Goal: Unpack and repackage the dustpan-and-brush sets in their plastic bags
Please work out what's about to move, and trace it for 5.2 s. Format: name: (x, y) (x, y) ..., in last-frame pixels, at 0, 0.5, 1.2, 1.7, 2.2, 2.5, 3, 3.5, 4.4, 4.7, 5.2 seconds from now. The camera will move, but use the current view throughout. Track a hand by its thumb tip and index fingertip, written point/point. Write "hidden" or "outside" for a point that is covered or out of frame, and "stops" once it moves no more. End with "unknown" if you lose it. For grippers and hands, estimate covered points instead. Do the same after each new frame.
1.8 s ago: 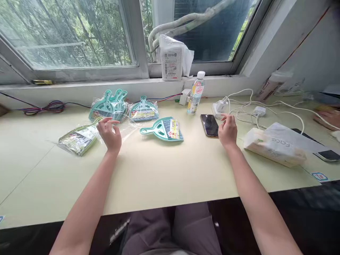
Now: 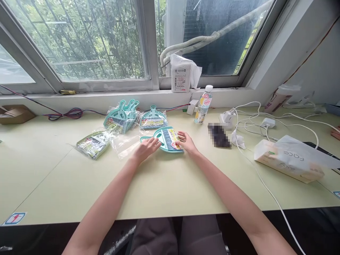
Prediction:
teal dustpan-and-brush set with label: (168, 140) (166, 141) (165, 139) (175, 133) (168, 139) (162, 142) (166, 135) (170, 130) (167, 138) (166, 139) (163, 141)
clear plastic bag: (126, 145) (126, 145) (126, 145) (133, 141) (141, 136) (145, 127) (151, 122) (163, 122) (157, 137) (156, 141) (152, 149)
left hand: (153, 145)/(158, 146) (148, 143)/(155, 142) (147, 141)/(154, 140) (127, 140)/(126, 141) (137, 134)/(137, 136) (148, 136)/(147, 137) (151, 132)/(155, 132) (167, 143)/(171, 137) (163, 145)/(166, 140) (163, 145)/(164, 143) (162, 146)/(166, 146)
right hand: (174, 142)/(177, 133) (173, 142)/(172, 138) (171, 145)/(170, 139) (178, 137)/(180, 134) (172, 143)/(174, 139) (167, 146)/(168, 141) (169, 142)/(170, 139) (173, 139)/(175, 137) (168, 143)/(170, 141) (168, 143)/(169, 141) (166, 145)/(167, 142)

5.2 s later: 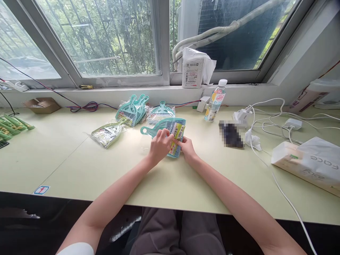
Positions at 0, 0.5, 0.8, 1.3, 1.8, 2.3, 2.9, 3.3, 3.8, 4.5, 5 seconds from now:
teal dustpan-and-brush set with label: (170, 135) (168, 137) (169, 137) (175, 133) (177, 132) (180, 129) (179, 126) (178, 126) (178, 126) (183, 128) (177, 127)
clear plastic bag: (159, 141) (157, 143) (157, 144) (163, 137) (167, 129) (172, 123) (174, 119) (174, 120) (176, 122) (181, 128) (177, 127)
left hand: (169, 140)/(173, 141) (172, 143)/(179, 131) (173, 144)/(177, 130) (180, 148)/(179, 132) (179, 145)/(181, 132) (177, 139)/(167, 122) (176, 136)/(177, 131) (175, 135)/(175, 128) (177, 138)/(177, 135) (179, 142)/(179, 135) (175, 138)/(175, 132)
right hand: (173, 139)/(174, 137) (171, 140)/(173, 140) (172, 139)/(174, 139) (178, 135)/(179, 135) (181, 134)/(181, 133) (183, 132)/(184, 132) (184, 130)/(184, 131) (182, 130)/(182, 131) (183, 130)/(182, 131) (197, 124)/(196, 127) (184, 133)/(188, 126)

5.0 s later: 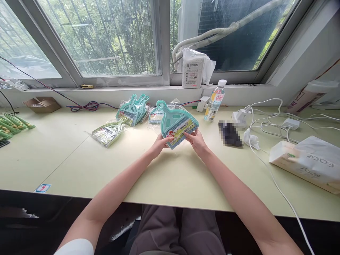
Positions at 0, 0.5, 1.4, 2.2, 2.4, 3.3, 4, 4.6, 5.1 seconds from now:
teal dustpan-and-brush set with label: (177, 126) (177, 125) (177, 124) (178, 125) (178, 125) (169, 124) (171, 127) (177, 131) (177, 134)
clear plastic bag: (177, 126) (177, 125) (177, 126) (178, 128) (178, 128) (169, 127) (171, 127) (177, 131) (177, 134)
left hand: (175, 137)/(175, 131) (171, 132)/(173, 127) (166, 133)/(175, 127) (173, 137)/(176, 132) (173, 137)/(176, 133) (163, 134)/(166, 129) (162, 136)/(165, 132) (170, 141)/(177, 140) (170, 142)/(175, 141)
right hand: (184, 132)/(188, 126) (184, 131)/(189, 126) (184, 130)/(185, 127) (185, 131)/(186, 128) (186, 131)/(187, 128) (189, 128)/(186, 130) (190, 128)/(186, 127) (194, 126)/(190, 124) (189, 131)/(187, 128)

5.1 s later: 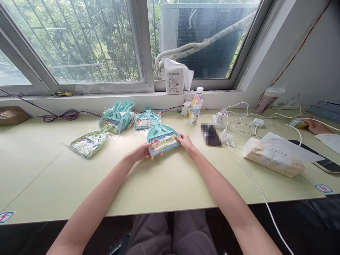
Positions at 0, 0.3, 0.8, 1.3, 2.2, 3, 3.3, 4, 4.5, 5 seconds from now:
teal dustpan-and-brush set with label: (163, 139) (164, 136) (165, 131) (161, 133) (161, 133) (165, 135) (164, 135) (161, 137) (164, 136) (181, 128)
clear plastic bag: (163, 139) (164, 136) (165, 131) (161, 133) (161, 133) (165, 135) (164, 135) (161, 137) (164, 136) (181, 128)
left hand: (156, 147)/(162, 146) (156, 139)/(151, 128) (155, 138)/(154, 137) (154, 137)/(153, 136) (154, 137)/(153, 137) (153, 139)/(150, 135) (151, 142)/(148, 135) (148, 142)/(145, 134) (148, 140)/(145, 134) (142, 140)/(142, 136)

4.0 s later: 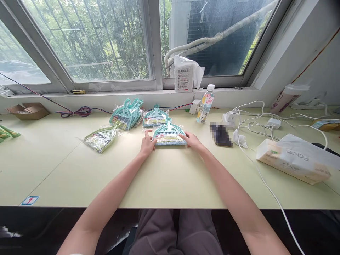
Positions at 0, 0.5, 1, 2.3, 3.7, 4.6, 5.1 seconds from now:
teal dustpan-and-brush set with label: (169, 135) (173, 134) (189, 126) (194, 127) (184, 121) stops
clear plastic bag: (169, 135) (173, 134) (189, 126) (194, 127) (184, 121) stops
teal dustpan: (156, 116) (156, 116) (156, 116) (159, 115) (144, 158) (164, 128) (169, 134)
teal brush with blue bristles: (156, 117) (156, 117) (156, 117) (159, 115) (144, 157) (163, 128) (168, 134)
clear plastic bag: (156, 117) (156, 117) (156, 117) (159, 115) (144, 163) (164, 130) (167, 135)
colorful paper label card: (155, 121) (155, 121) (155, 121) (162, 118) (145, 162) (170, 130) (176, 138)
left hand: (156, 139)/(153, 132) (156, 137)/(154, 131) (150, 137)/(150, 133) (160, 133)/(162, 126) (138, 149)/(129, 151) (157, 137)/(156, 135) (158, 144)/(161, 139)
right hand: (180, 136)/(181, 136) (188, 139)/(186, 132) (204, 127)/(203, 123) (187, 129)/(186, 125) (181, 123)/(179, 123) (180, 133)/(177, 137) (186, 130)/(179, 132)

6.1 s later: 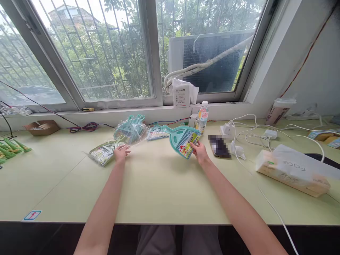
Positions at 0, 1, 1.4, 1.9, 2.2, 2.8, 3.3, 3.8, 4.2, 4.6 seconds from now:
teal dustpan: (183, 140) (167, 149) (171, 161) (174, 167) (171, 165) (158, 158) (158, 158) (158, 158) (169, 161) (184, 165)
teal brush with blue bristles: (183, 140) (167, 148) (169, 160) (173, 166) (197, 160) (195, 162) (195, 162) (195, 160) (182, 164) (181, 166)
clear plastic bag: (135, 135) (126, 135) stops
left hand: (128, 145)/(126, 145) (159, 149)/(160, 145) (161, 148)/(165, 149) (168, 151)/(173, 153) (165, 150)/(168, 151) (145, 148)/(149, 148) (142, 150)/(146, 147) (146, 149)/(147, 149) (160, 157)/(157, 162) (164, 157)/(166, 151)
right hand: (189, 142)/(191, 139) (191, 144)/(189, 145) (190, 144)/(187, 139) (177, 151)/(179, 160) (184, 144)/(186, 155) (194, 147)/(196, 152) (189, 153)/(193, 153) (190, 149)/(194, 150) (177, 154)/(181, 154) (175, 158)/(177, 158)

